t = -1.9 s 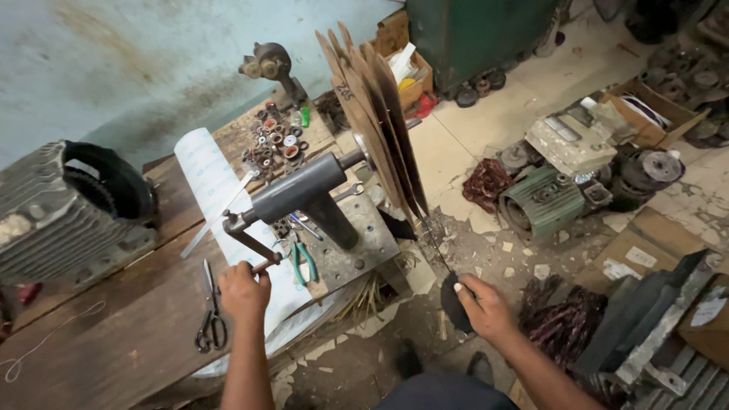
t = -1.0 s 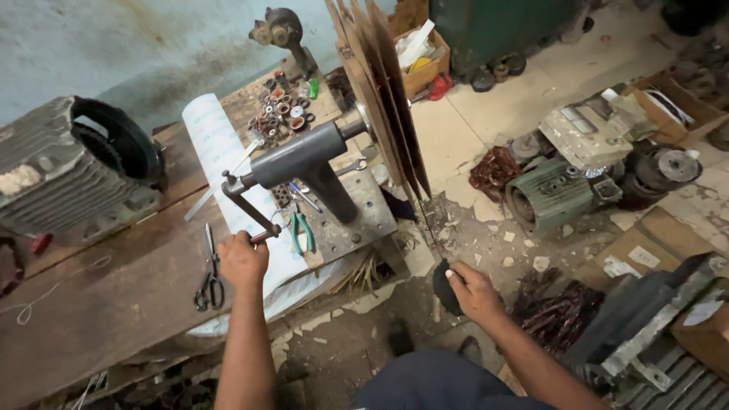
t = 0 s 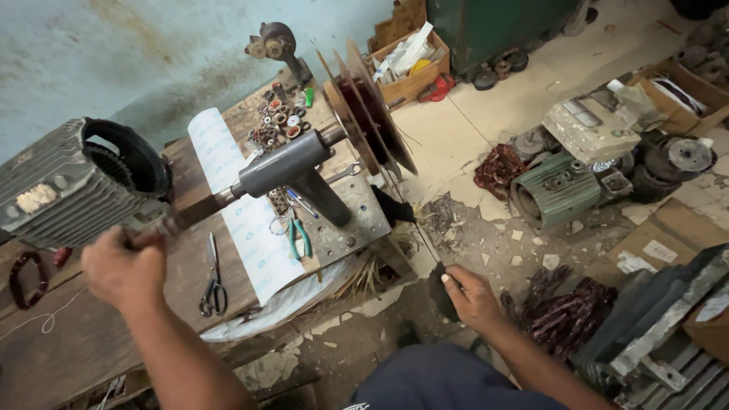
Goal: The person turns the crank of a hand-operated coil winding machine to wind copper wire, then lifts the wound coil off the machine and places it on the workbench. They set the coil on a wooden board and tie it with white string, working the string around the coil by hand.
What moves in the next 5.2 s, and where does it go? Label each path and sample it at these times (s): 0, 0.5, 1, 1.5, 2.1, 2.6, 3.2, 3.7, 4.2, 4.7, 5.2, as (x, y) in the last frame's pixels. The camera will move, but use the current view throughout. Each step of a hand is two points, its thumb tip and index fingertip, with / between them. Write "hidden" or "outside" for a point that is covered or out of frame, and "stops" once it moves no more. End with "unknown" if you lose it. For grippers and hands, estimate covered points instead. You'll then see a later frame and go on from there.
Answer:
metal crank handle of winding machine: (188, 216) (172, 177) (191, 161) (213, 166) (234, 185) (233, 201) (249, 236) (183, 171) (256, 219) (188, 185) (257, 211)
wooden coil former with copper wire: (367, 112) (356, 97) (367, 112) (374, 121) (384, 127) (371, 98) (371, 117) (367, 103) (374, 104) (373, 94) (380, 98)
black cloth pad for guiding wire: (443, 293) (440, 289) (440, 288) (439, 291) (438, 285) (437, 278) (441, 280) (442, 286) (448, 288) (447, 280) (451, 281)
left hand: (147, 242)/(139, 245) (119, 181)/(115, 183) (174, 160)/(122, 126) (214, 182)/(165, 139) (252, 210)/(218, 178) (266, 226)/(230, 204) (254, 272)/(242, 270) (141, 163)/(125, 163) (272, 247)/(252, 238) (149, 190)/(133, 197) (273, 234)/(253, 225)
right hand: (446, 279)/(445, 274) (445, 275)/(445, 271) (443, 274)/(442, 269) (443, 276)/(443, 270) (443, 271)/(443, 265) (441, 264)/(442, 259) (443, 265)/(444, 259) (446, 271)/(447, 267) (452, 274)/(452, 270) (451, 267)/(450, 259) (456, 267)/(456, 263)

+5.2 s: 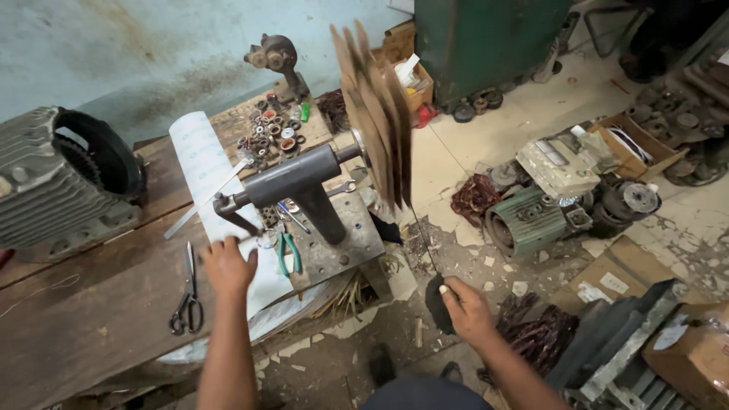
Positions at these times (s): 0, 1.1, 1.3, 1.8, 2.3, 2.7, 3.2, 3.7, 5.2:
metal crank handle of winding machine: (240, 222) (226, 256) (182, 183) (242, 255) (203, 174) (243, 255) (205, 173) (217, 249) (243, 222)
wooden coil former with copper wire: (376, 120) (387, 148) (374, 120) (384, 140) (385, 140) (385, 140) (385, 139) (393, 154) (383, 123)
left hand: (256, 247)/(235, 237) (213, 295)/(202, 295) (133, 175)/(116, 179) (243, 295)/(229, 296) (183, 166)/(155, 144) (240, 294)/(228, 297) (181, 165)/(160, 153) (189, 294)/(177, 299) (256, 252)/(239, 244)

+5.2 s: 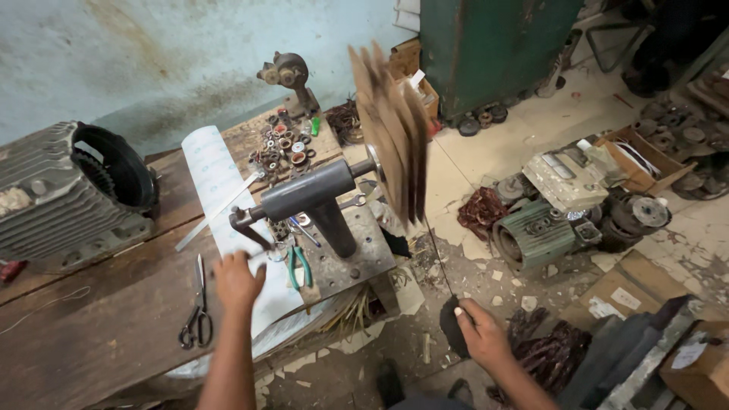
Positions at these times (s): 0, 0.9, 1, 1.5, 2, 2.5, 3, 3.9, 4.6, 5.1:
metal crank handle of winding machine: (253, 235) (254, 246) (251, 266) (218, 185) (237, 270) (233, 204) (207, 243) (203, 233) (247, 271) (228, 191)
wooden coil former with copper wire: (392, 137) (389, 145) (395, 151) (391, 155) (401, 163) (400, 171) (405, 164) (405, 148) (399, 158) (395, 158)
left hand: (265, 265)/(248, 256) (265, 283)/(246, 274) (250, 315)/(235, 307) (186, 169)/(171, 160) (219, 317)/(205, 316) (226, 195)/(216, 193) (164, 261)/(149, 276) (159, 241)/(146, 263) (239, 316)/(229, 314) (220, 189)/(192, 166)

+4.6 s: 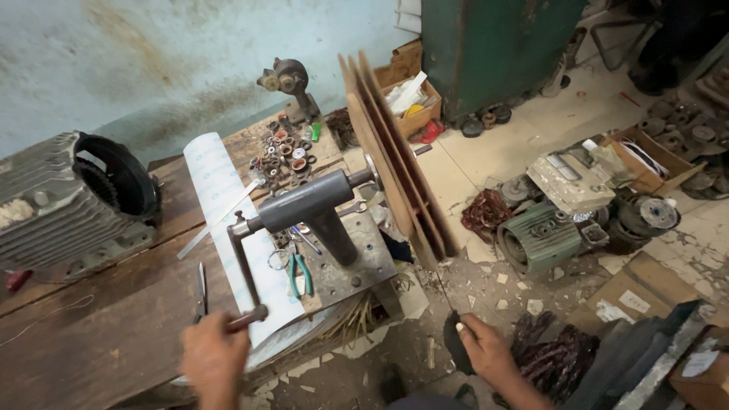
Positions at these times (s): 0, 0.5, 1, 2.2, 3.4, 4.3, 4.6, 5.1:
metal crank handle of winding machine: (248, 279) (229, 199) (226, 261) (234, 191) (266, 252) (260, 243) (231, 255) (248, 220)
wooden coil former with copper wire: (400, 163) (397, 162) (407, 175) (402, 155) (396, 149) (392, 143) (408, 170) (409, 161)
black cloth pad for guiding wire: (457, 342) (453, 330) (445, 318) (448, 317) (456, 325) stops
left hand: (241, 324)/(231, 323) (221, 196)/(193, 174) (192, 305)/(182, 308) (225, 193)/(201, 168) (276, 287)/(255, 279) (271, 274)/(251, 264) (196, 296)/(185, 296) (243, 214)/(236, 209)
right hand: (460, 326)/(459, 322) (456, 312)/(456, 309) (451, 300)/(451, 296) (452, 301)/(450, 299) (462, 309)/(463, 302) (462, 313)/(462, 310) stops

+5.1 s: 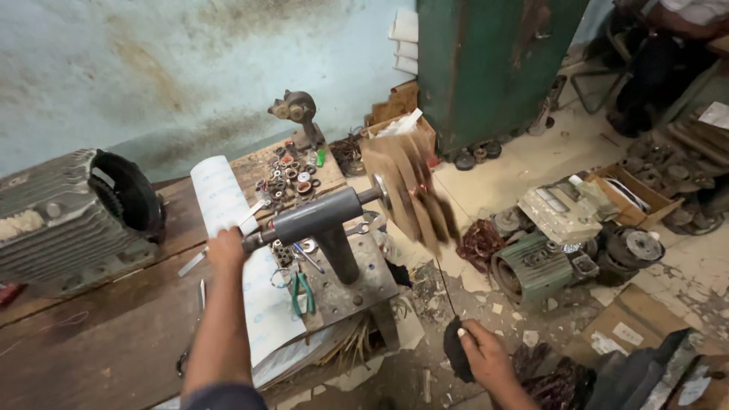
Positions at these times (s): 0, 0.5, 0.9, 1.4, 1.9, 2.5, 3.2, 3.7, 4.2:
metal crank handle of winding machine: (249, 240) (217, 244) (248, 227) (220, 263) (245, 242) (211, 235) (247, 291) (243, 245) (212, 239)
wooden coil former with copper wire: (408, 188) (411, 166) (408, 192) (410, 188) (407, 188) (402, 163) (407, 191) (404, 196) (404, 165)
black cloth pad for guiding wire: (457, 348) (461, 347) (457, 352) (460, 356) (459, 357) (461, 359) (457, 363) (455, 364) (462, 359)
left hand: (246, 234)/(238, 229) (176, 258)/(162, 263) (246, 233)/(235, 217) (181, 279)/(173, 289) (252, 250)/(240, 234) (166, 232)/(153, 254) (227, 340)/(216, 335) (239, 230)/(234, 229) (168, 245)/(153, 248)
right hand: (462, 333)/(460, 332) (467, 331)/(467, 328) (461, 336)/(461, 335) (465, 341)/(465, 338) (464, 341)/(462, 337) (466, 344)/(466, 342) (461, 344)/(462, 337) (459, 349)/(459, 346) (467, 344)/(466, 340)

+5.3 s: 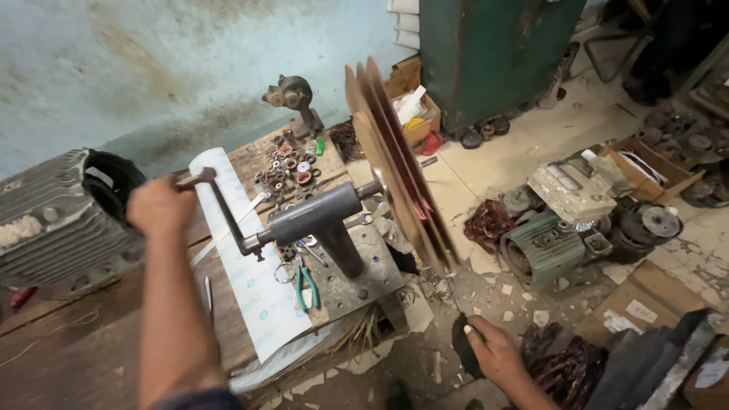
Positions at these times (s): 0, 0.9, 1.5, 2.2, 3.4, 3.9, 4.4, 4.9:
metal crank handle of winding machine: (222, 205) (219, 206) (242, 285) (265, 269) (225, 262) (261, 253) (216, 205) (257, 294)
wooden coil former with copper wire: (400, 169) (399, 167) (411, 187) (395, 166) (416, 180) (406, 157) (396, 164) (412, 179)
left hand: (186, 192)/(178, 187) (174, 191)/(168, 185) (214, 332)/(200, 330) (264, 296)/(257, 296) (182, 298)/(169, 299) (270, 268)/(259, 272) (175, 189)/(162, 189) (244, 343)/(234, 339)
right hand: (469, 330)/(470, 319) (469, 328)/(469, 317) (472, 334)/(470, 327) (474, 338)/(474, 333) (479, 333)/(478, 323) (473, 333)/(472, 330) (471, 335)/(472, 324) (473, 338)/(471, 333)

